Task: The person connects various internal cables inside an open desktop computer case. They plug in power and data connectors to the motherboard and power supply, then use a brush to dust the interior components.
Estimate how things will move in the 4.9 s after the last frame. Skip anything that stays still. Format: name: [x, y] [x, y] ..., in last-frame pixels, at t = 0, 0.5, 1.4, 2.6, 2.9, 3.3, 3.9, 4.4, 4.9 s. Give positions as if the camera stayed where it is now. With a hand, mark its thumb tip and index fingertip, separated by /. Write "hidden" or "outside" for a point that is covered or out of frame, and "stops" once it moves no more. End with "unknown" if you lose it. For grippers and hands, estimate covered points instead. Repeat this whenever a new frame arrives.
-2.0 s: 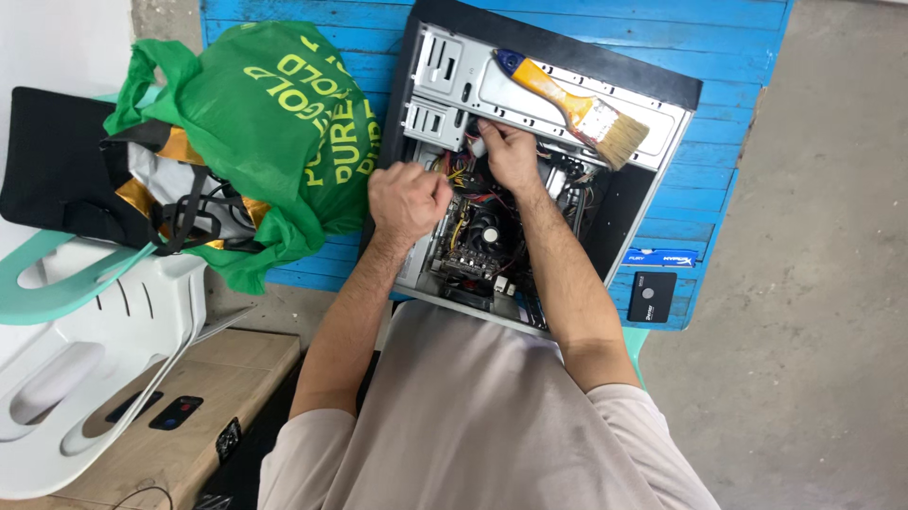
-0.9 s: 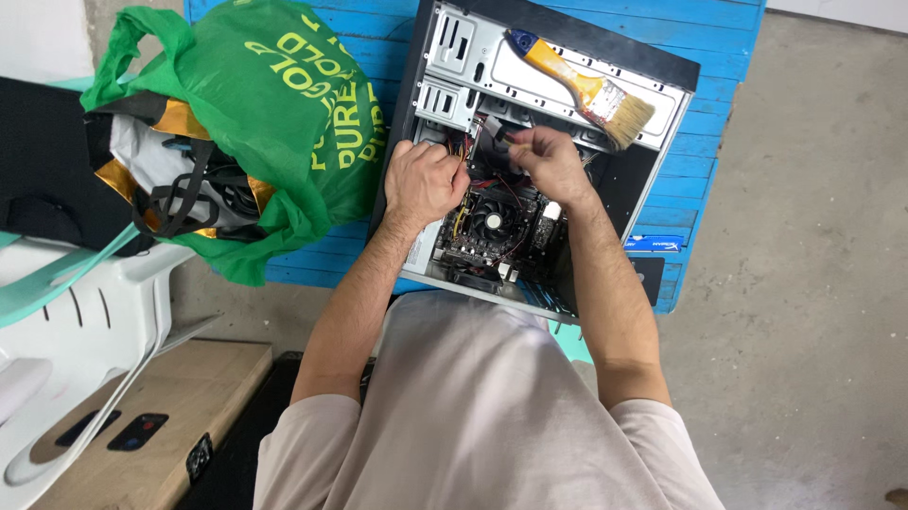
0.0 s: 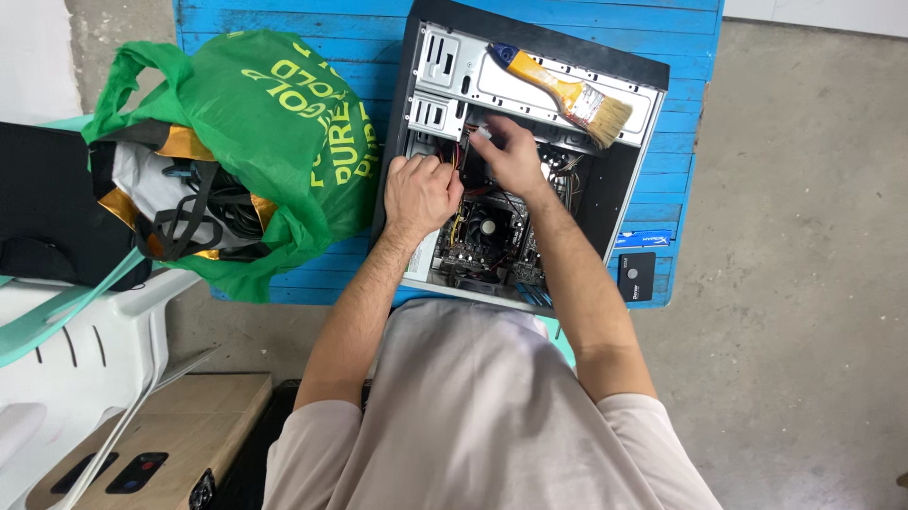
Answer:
bundle of multicolored power cables with connectors: [464, 153] [460, 148] [459, 149] [477, 150] [475, 159] [481, 157] [465, 148] [464, 131] [463, 143]
left hand: [456, 173]/[445, 182] [459, 174]/[447, 182] [456, 164]/[449, 157] [462, 169]/[450, 174] [462, 176]/[451, 181] [449, 164]/[445, 145] [452, 153]/[444, 148] [442, 158]/[438, 155] [443, 169]/[436, 161]
right hand: [473, 139]/[486, 119] [448, 124]/[465, 132] [470, 122]/[472, 114] [519, 156]/[523, 167] [502, 173]/[499, 179] [538, 136]/[519, 140] [471, 110]/[463, 125] [488, 135]/[487, 122] [473, 154]/[484, 118]

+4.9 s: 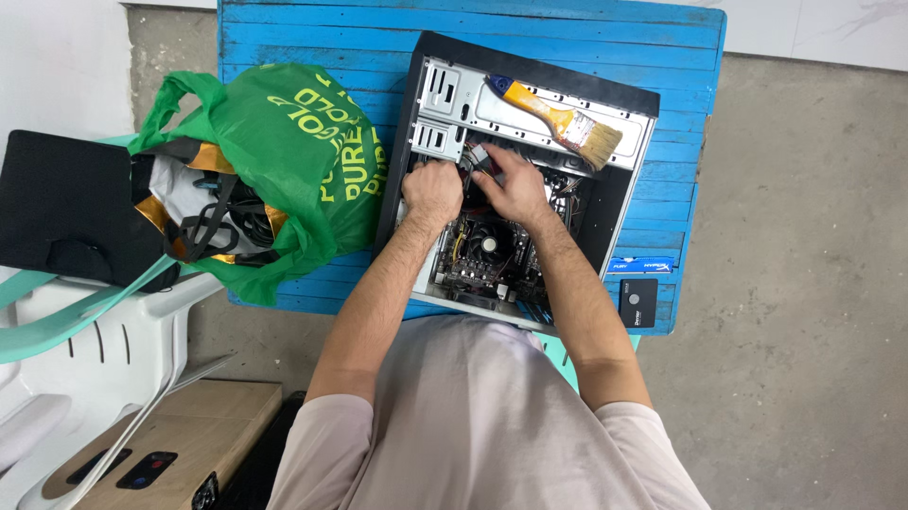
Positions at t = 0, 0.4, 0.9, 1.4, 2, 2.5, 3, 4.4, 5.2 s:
bundle of multicolored power cables with connectors: [467, 167] [467, 173] [473, 182] [473, 186] [471, 185] [471, 184] [474, 176] [470, 177] [461, 187]
left hand: [448, 191]/[443, 184] [453, 179]/[448, 178] [454, 171]/[449, 181] [466, 185]/[452, 184] [476, 176]/[458, 186] [470, 178]/[462, 191] [464, 182]/[455, 184] [456, 169]/[456, 186] [453, 191]/[453, 191]
right hand: [475, 176]/[485, 143] [479, 163]/[477, 162] [486, 217]/[499, 186] [487, 195]/[478, 200] [471, 197]/[473, 197] [463, 200]/[477, 196] [495, 179]/[498, 177] [477, 196]/[480, 196] [463, 175]/[452, 193]

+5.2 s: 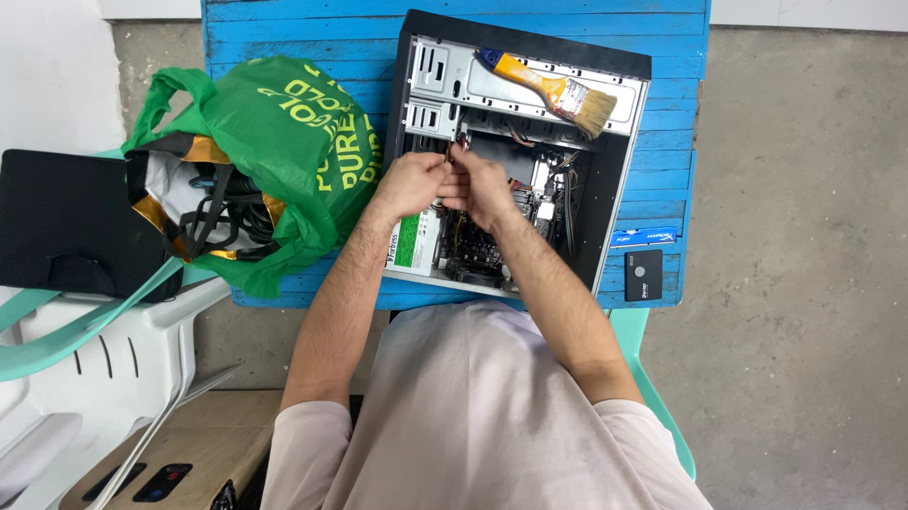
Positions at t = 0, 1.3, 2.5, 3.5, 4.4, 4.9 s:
left hand: [446, 166]/[447, 168] [410, 147]/[411, 144] [449, 160]/[443, 170] [456, 160]/[458, 172] stops
right hand: [456, 149]/[446, 168] [473, 142]/[469, 145] [455, 183]/[453, 178] [467, 163]/[463, 163] [476, 149]/[470, 138] [463, 135]/[466, 149]

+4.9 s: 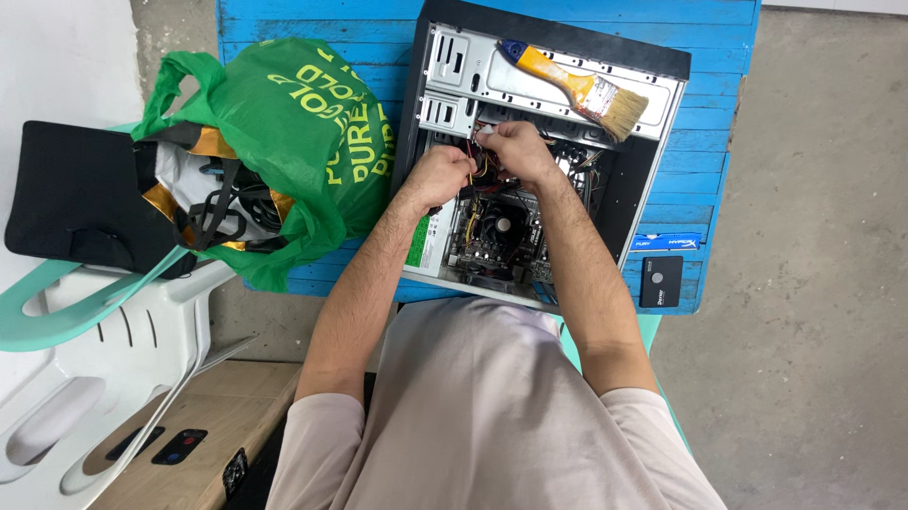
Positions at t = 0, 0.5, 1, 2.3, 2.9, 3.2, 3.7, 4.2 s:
thin red and black fan cable: hidden hidden [498, 197] [508, 228] [507, 252] [519, 244] [513, 249] [505, 261]
left hand: [474, 163]/[472, 174] [474, 163]/[472, 174] [452, 157]/[449, 163] [450, 157]/[445, 165] [451, 157]/[446, 166] [460, 175]/[453, 183] stops
right hand: [481, 135]/[484, 149] [478, 124]/[484, 133] [496, 190]/[498, 184] [512, 240]/[509, 229] [508, 279]/[503, 272] [522, 251]/[525, 247] [506, 268]/[508, 270] [501, 308]/[501, 286]

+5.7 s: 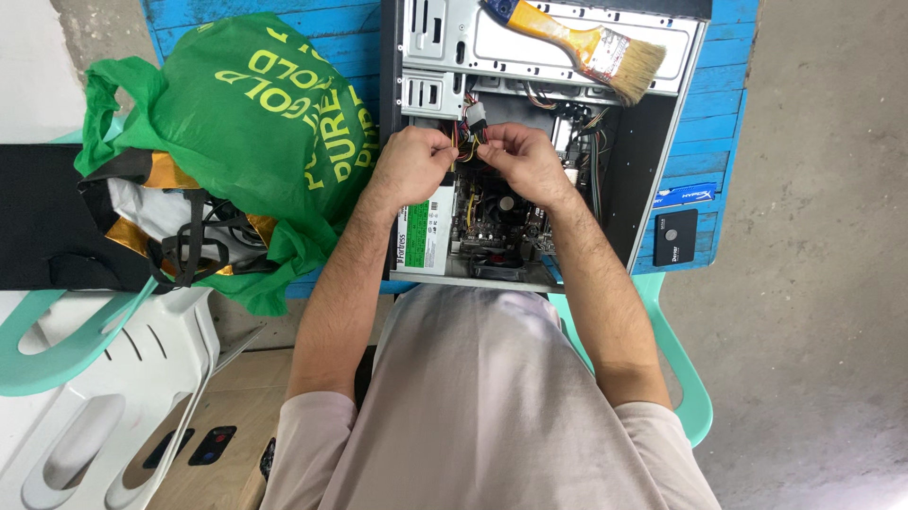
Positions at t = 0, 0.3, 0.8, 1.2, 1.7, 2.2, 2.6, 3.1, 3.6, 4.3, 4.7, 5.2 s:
left hand: [455, 152]/[452, 154] [455, 151]/[454, 155] [432, 129]/[433, 130] [451, 146]/[449, 130] [451, 150]/[467, 129] [459, 138]/[449, 136] [444, 132]/[440, 130] [457, 136]/[447, 134] [443, 135]/[440, 123] [439, 133]/[437, 127] [443, 132]/[437, 132] [432, 130]/[431, 123]
right hand: [480, 150]/[479, 139] [469, 164]/[471, 159] [454, 165]/[468, 166] [440, 170]/[459, 162] [451, 159]/[469, 157] [474, 134]/[475, 122] [475, 131]/[471, 119] [470, 147]/[474, 122] [470, 135]/[461, 104] [466, 146]/[461, 129] [468, 139]/[466, 128] [476, 131]/[471, 119]

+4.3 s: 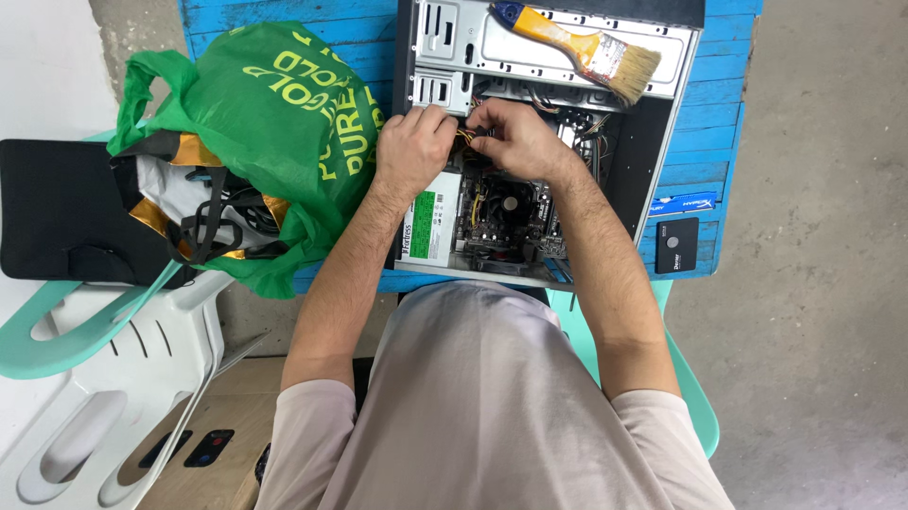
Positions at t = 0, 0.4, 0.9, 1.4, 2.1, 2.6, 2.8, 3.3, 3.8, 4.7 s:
bundle of multicolored power cables with connectors: [467, 136] [469, 137] [466, 133] [458, 129] [457, 130] [463, 129] [456, 128] [467, 130] [478, 120] [476, 126]
left hand: [448, 132]/[446, 127] [452, 131]/[446, 131] [441, 131]/[440, 124] [436, 132]/[426, 137] [422, 126]/[410, 130] [442, 130]/[430, 135] [432, 131]/[421, 140] [444, 147]/[434, 120] [466, 125]/[466, 120] [470, 138]/[459, 124]
right hand: [473, 144]/[469, 129] [475, 138]/[473, 129] [483, 133]/[478, 122] [481, 111]/[488, 91] [493, 114]/[503, 99] [486, 128]/[493, 116] [481, 109]/[483, 93] [484, 103]/[487, 84] [486, 87]/[496, 75] [471, 101]/[478, 76]

